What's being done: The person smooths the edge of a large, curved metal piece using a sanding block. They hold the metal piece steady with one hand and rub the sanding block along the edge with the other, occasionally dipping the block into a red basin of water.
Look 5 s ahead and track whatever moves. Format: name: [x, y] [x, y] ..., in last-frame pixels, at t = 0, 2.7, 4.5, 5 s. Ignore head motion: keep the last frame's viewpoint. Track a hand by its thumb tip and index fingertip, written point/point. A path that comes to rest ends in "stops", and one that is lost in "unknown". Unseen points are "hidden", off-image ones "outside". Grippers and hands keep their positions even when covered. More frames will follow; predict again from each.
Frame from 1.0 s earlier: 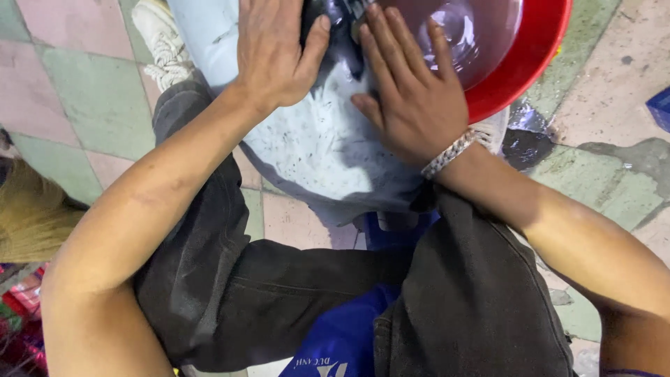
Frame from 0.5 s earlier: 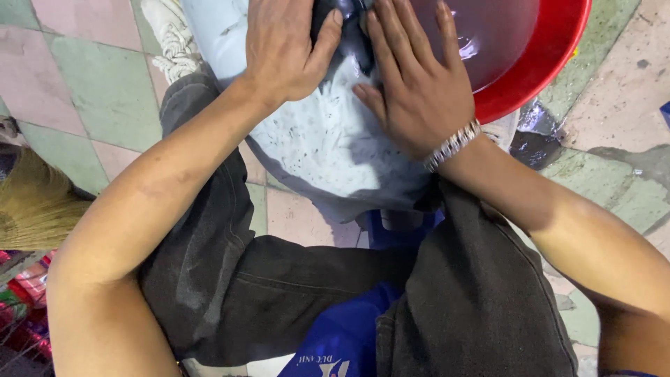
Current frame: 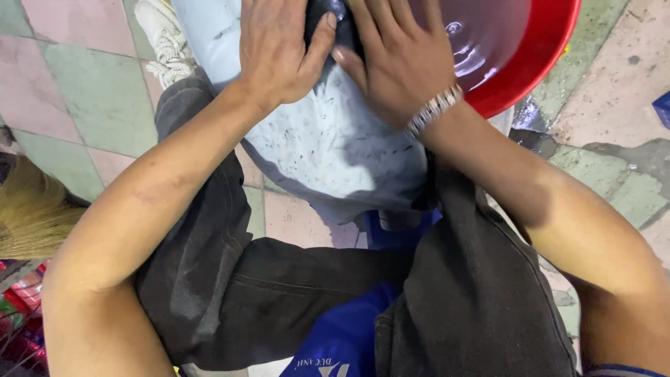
right hand: [335, 47]/outside [342, 75]/[367, 1] [339, 63]/outside [346, 80]/[373, 5]

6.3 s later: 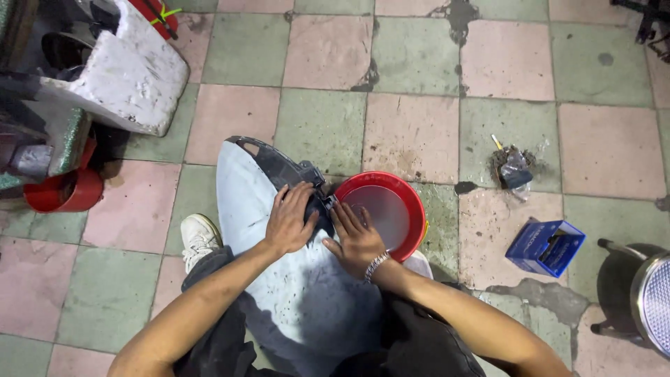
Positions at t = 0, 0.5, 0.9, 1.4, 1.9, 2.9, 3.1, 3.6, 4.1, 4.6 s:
large curved pale-blue and black piece: [293, 262] [284, 246] [280, 244] [279, 236] [281, 240] [285, 235] stops
left hand: [318, 215]/[315, 191] [302, 198]/[301, 178] [290, 190]/[287, 173] [282, 180]/[269, 162] [279, 184]/[266, 166] [285, 185]/[272, 169] [291, 185]/[272, 169] [294, 185]/[273, 171] stops
right hand: [323, 243]/[332, 210] [305, 224]/[314, 190] [291, 211]/[302, 180] [296, 191]/[303, 167] [290, 205]/[299, 178] [306, 205]/[308, 181] [311, 217]/[314, 190] [312, 222]/[314, 193] [307, 223]/[310, 191] [314, 219]/[316, 189]

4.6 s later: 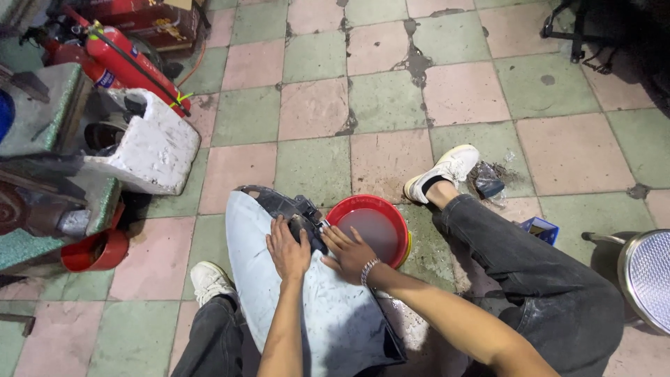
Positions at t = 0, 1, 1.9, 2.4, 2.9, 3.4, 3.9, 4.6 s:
right hand: [322, 260]/[322, 235] [315, 247]/[319, 223] [317, 246]/[320, 225] [320, 247]/[323, 227] [323, 254]/[327, 232] [323, 249]/[326, 228] [319, 243]/[323, 223] [327, 249]/[329, 227]

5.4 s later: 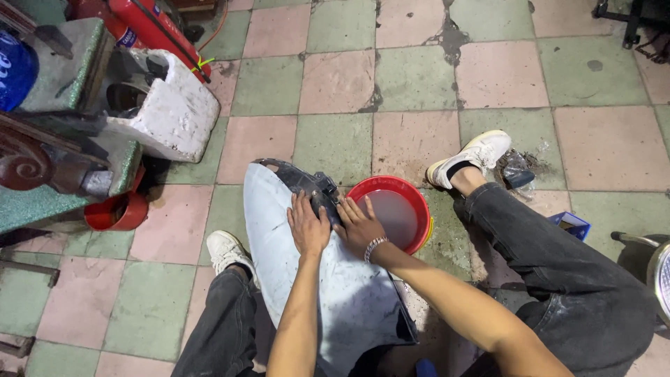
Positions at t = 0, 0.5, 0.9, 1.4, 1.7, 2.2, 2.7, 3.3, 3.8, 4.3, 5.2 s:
large curved pale-blue and black piece: [318, 258] [317, 254] [318, 249] [315, 248] [317, 243] stops
small sanding block: hidden hidden [348, 208] [344, 201] [343, 187] [348, 196] [348, 187] [351, 195] [349, 189] [351, 198] [348, 188]
right hand: [334, 227]/[338, 206] [336, 229]/[337, 205] [345, 242]/[346, 213] [343, 227]/[345, 200] [342, 217]/[345, 191] [345, 219]/[348, 193] [344, 212]/[346, 188] [346, 218]/[348, 193] [343, 212]/[345, 189] [345, 219]/[348, 196] [342, 210]/[345, 187]

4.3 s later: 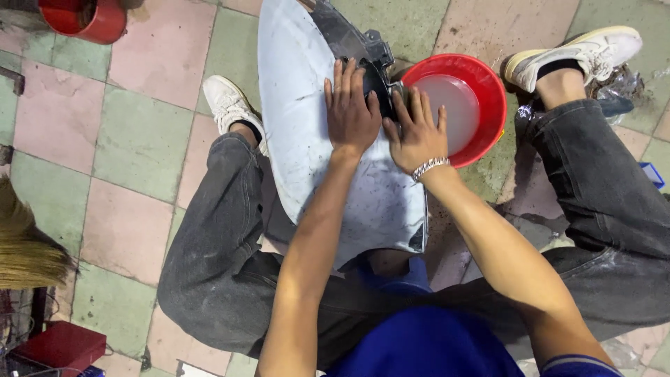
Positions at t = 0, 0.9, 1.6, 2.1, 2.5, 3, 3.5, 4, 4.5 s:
large curved pale-blue and black piece: [342, 139] [340, 138] [341, 132] [341, 151] stops
small sanding block: [400, 93] [400, 78] [398, 68] [390, 88] [385, 89] [385, 80] [384, 75] [385, 92] [380, 78]
left hand: [371, 93]/[362, 69] [368, 91]/[358, 68] [368, 85]/[357, 61] [364, 95]/[355, 71] [362, 94]/[352, 71] stops
right hand: [387, 119]/[397, 89] [386, 106]/[395, 75] [384, 98]/[394, 68] [370, 113]/[377, 86] [371, 108]/[377, 85] [370, 106]/[376, 85] [366, 101]/[374, 84] [370, 110]/[375, 91] [366, 106]/[372, 87]

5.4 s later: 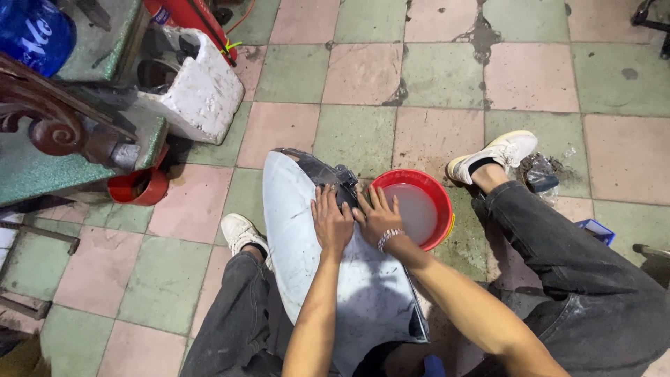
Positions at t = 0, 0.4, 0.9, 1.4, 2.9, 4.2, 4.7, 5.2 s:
large curved pale-blue and black piece: [335, 257] [335, 256] [335, 256] [335, 253] [335, 253] [335, 241] stops
right hand: [352, 212]/[358, 196] [350, 214]/[356, 197] [355, 216]/[361, 199] [353, 211]/[359, 192] [354, 209]/[358, 191] [361, 210]/[365, 190] [362, 203]/[365, 179] [363, 208]/[367, 187]

